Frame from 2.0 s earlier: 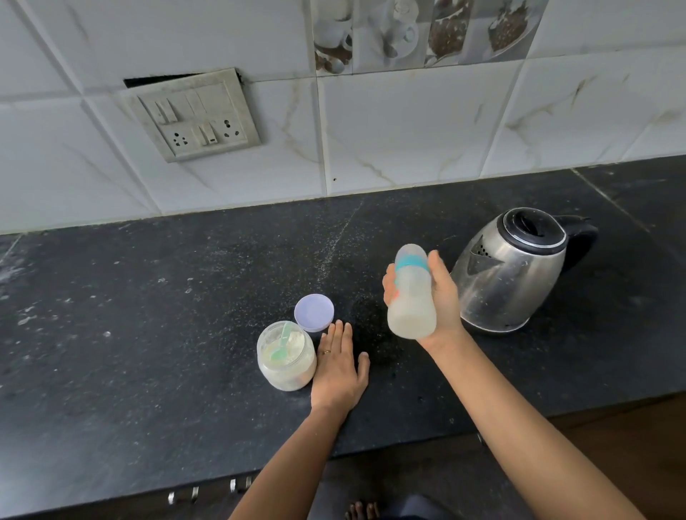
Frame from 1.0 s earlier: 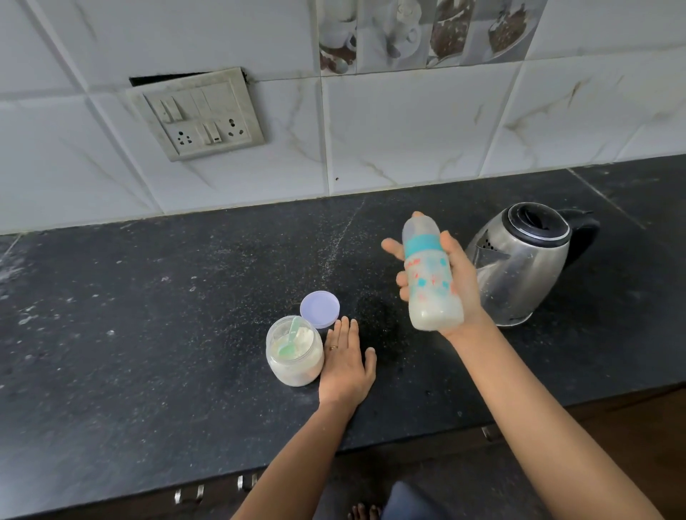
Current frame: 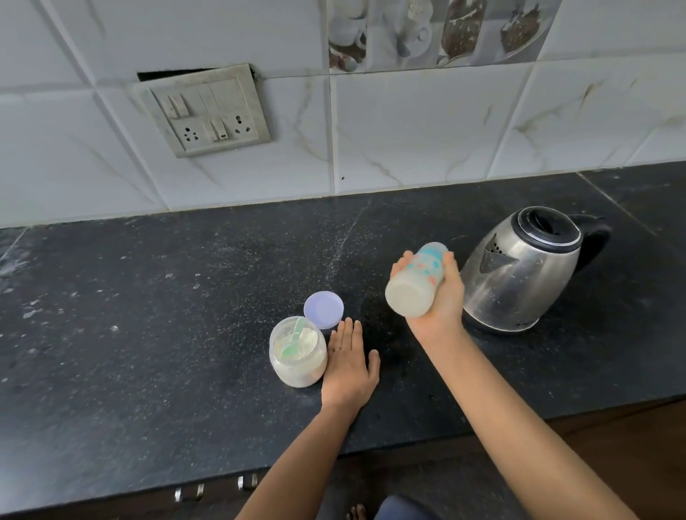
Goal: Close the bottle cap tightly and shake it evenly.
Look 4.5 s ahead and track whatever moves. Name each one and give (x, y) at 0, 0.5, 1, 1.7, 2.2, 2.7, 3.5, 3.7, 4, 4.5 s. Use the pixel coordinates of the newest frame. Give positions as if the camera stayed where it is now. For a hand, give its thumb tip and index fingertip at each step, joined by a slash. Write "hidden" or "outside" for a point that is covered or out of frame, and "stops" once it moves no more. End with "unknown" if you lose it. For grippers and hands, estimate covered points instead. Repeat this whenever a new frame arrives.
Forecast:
baby bottle with teal collar: (417, 280) (413, 296) (414, 292) (409, 304) (421, 295) (431, 289) (428, 292) (431, 287) (424, 283) (430, 282)
right hand: (436, 247)/(408, 251) (417, 253)/(392, 245) (427, 249)/(393, 258) (413, 264)/(390, 265) (432, 254)/(410, 260) (445, 250)/(412, 259) (438, 254)/(412, 252) (443, 245)/(419, 255) (434, 245)/(407, 241) (446, 247)/(417, 252)

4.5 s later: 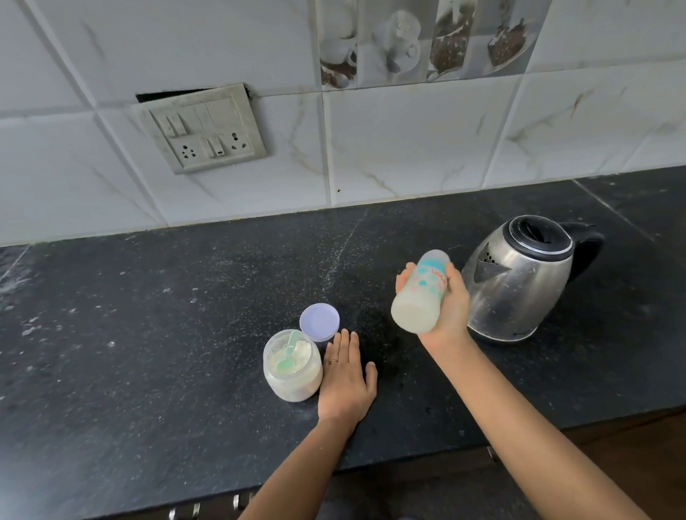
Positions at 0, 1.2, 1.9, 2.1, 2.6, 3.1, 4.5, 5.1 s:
baby bottle with teal collar: (422, 293) (410, 301) (407, 315) (407, 313) (416, 295) (421, 285) (405, 320) (399, 322)
right hand: (436, 257)/(409, 263) (420, 263)/(392, 267) (407, 274)/(382, 271) (411, 277)/(382, 282) (432, 265)/(400, 263) (428, 246)/(398, 251) (405, 273)/(382, 270) (400, 276)/(378, 269)

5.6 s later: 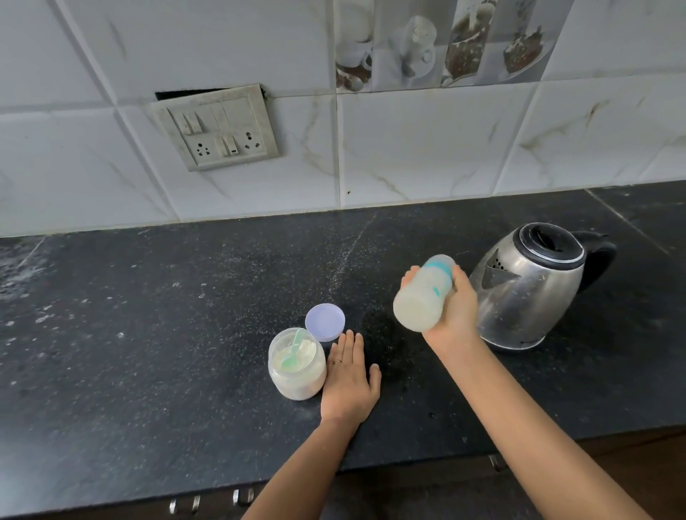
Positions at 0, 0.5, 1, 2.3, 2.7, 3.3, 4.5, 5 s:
baby bottle with teal collar: (426, 294) (424, 308) (436, 296) (428, 287) (427, 300) (420, 297) (408, 294) (407, 292)
right hand: (443, 261)/(414, 264) (424, 267)/(418, 254) (452, 264)/(421, 264) (442, 252)/(407, 253) (433, 263)/(404, 265) (428, 254)/(402, 259) (422, 259)/(412, 242) (422, 274)/(408, 280)

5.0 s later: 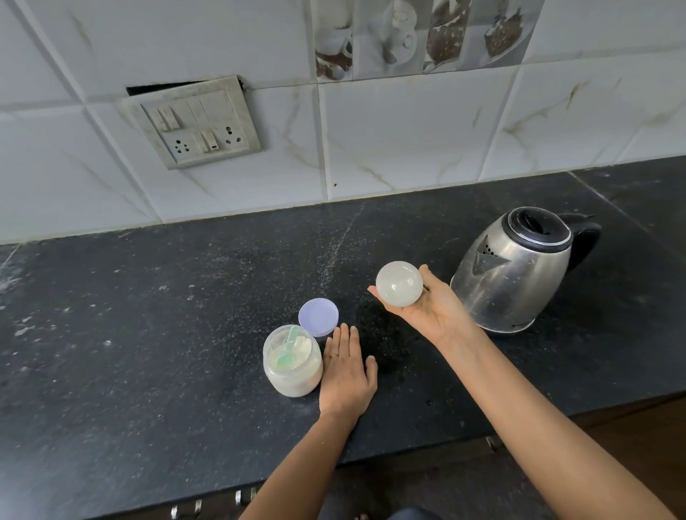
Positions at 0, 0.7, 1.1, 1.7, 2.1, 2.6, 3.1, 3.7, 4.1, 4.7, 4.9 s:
baby bottle with teal collar: (400, 283) (408, 288) (408, 263) (405, 270) (401, 277) (399, 288) (399, 298) (403, 274) (397, 290) (399, 288) (396, 298)
right hand: (415, 264)/(400, 270) (414, 252)/(392, 245) (424, 244)/(410, 230) (420, 245)/(402, 227) (409, 258)/(401, 235) (410, 266)/(397, 247) (402, 280)/(389, 252) (409, 259)/(397, 267) (393, 274)/(398, 245) (396, 293)/(408, 242) (391, 312)/(399, 259)

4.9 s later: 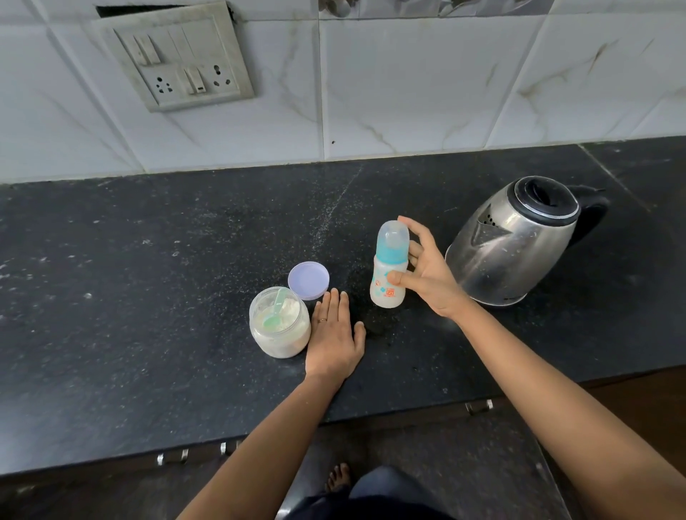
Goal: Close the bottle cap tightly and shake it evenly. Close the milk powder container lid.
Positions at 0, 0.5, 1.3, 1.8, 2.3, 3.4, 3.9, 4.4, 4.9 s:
baby bottle with teal collar: (390, 265) (397, 284) (396, 292) (395, 291) (395, 291) (395, 291) (395, 291) (395, 291) (383, 265)
clear milk powder jar: (280, 323) (280, 323) (280, 323) (280, 323) (281, 324) (287, 309) (281, 309) (288, 304) (293, 275)
round lavender jar lid: (309, 280) (309, 280) (309, 280) (309, 280) (306, 280) (280, 291) (280, 287) (285, 286) (289, 256)
left hand: (357, 317)/(340, 288) (357, 319)/(340, 290) (354, 328)/(339, 300) (317, 379)/(312, 357) (297, 349)/(257, 319) (302, 331)/(274, 289) (309, 322)/(274, 284) (314, 327)/(267, 285) (314, 298)/(280, 261)
right hand: (384, 279)/(396, 225) (403, 301)/(399, 255) (395, 312)/(400, 275) (385, 344)/(398, 321) (297, 305)/(318, 255) (261, 296)/(312, 295) (266, 308)/(257, 275) (380, 335)/(412, 306) (371, 292)/(385, 262)

